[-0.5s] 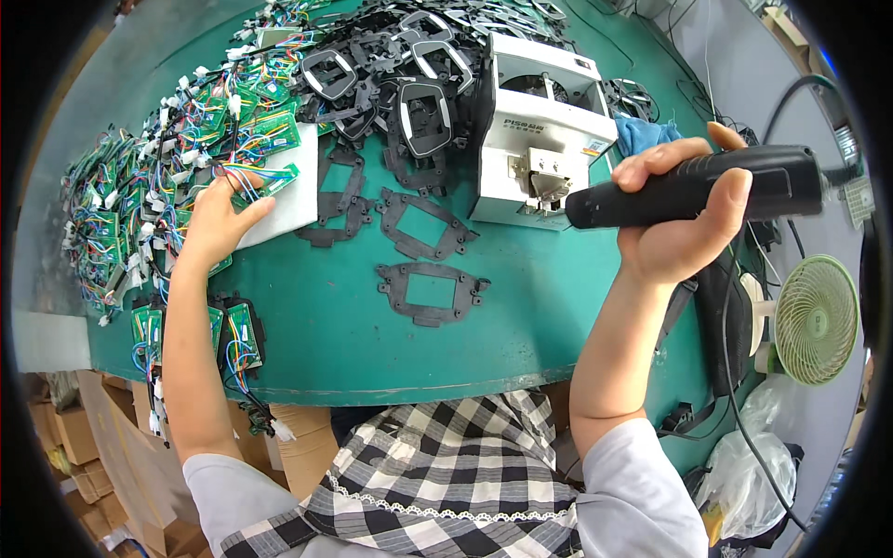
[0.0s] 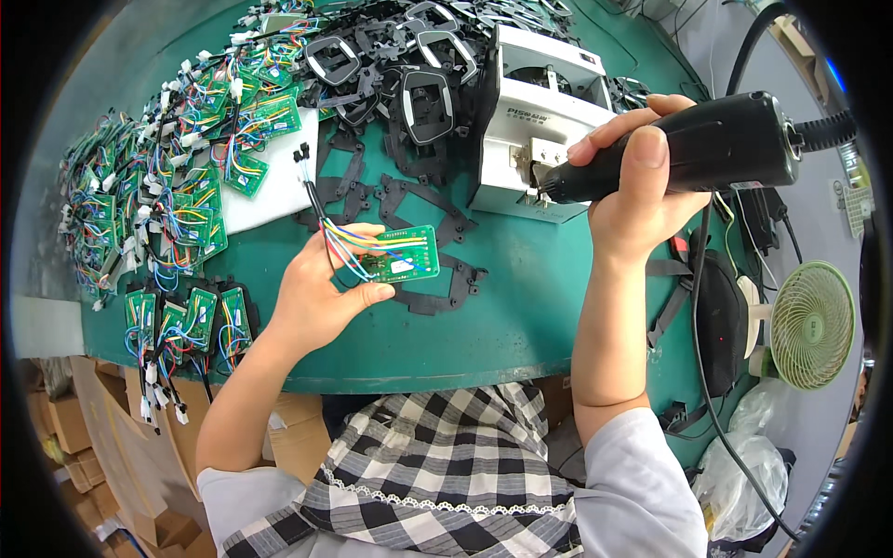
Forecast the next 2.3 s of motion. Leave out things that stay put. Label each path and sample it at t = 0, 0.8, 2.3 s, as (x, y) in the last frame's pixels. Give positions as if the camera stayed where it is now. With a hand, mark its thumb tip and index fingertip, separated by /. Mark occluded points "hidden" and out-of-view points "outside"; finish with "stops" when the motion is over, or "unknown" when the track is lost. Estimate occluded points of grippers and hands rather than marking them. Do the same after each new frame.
black electric screwdriver: (677, 151) (681, 142) (627, 185)
green circuit board with colored wires: (399, 255) (417, 268) (463, 271)
flat black plastic frame bracket: (434, 283) (469, 272) (473, 277)
left hand: (385, 290)/(373, 244) (415, 301)/(393, 261) (459, 304)/(444, 266)
right hand: (627, 118)/(650, 95) (688, 100)/(650, 93) (636, 153)/(614, 126)

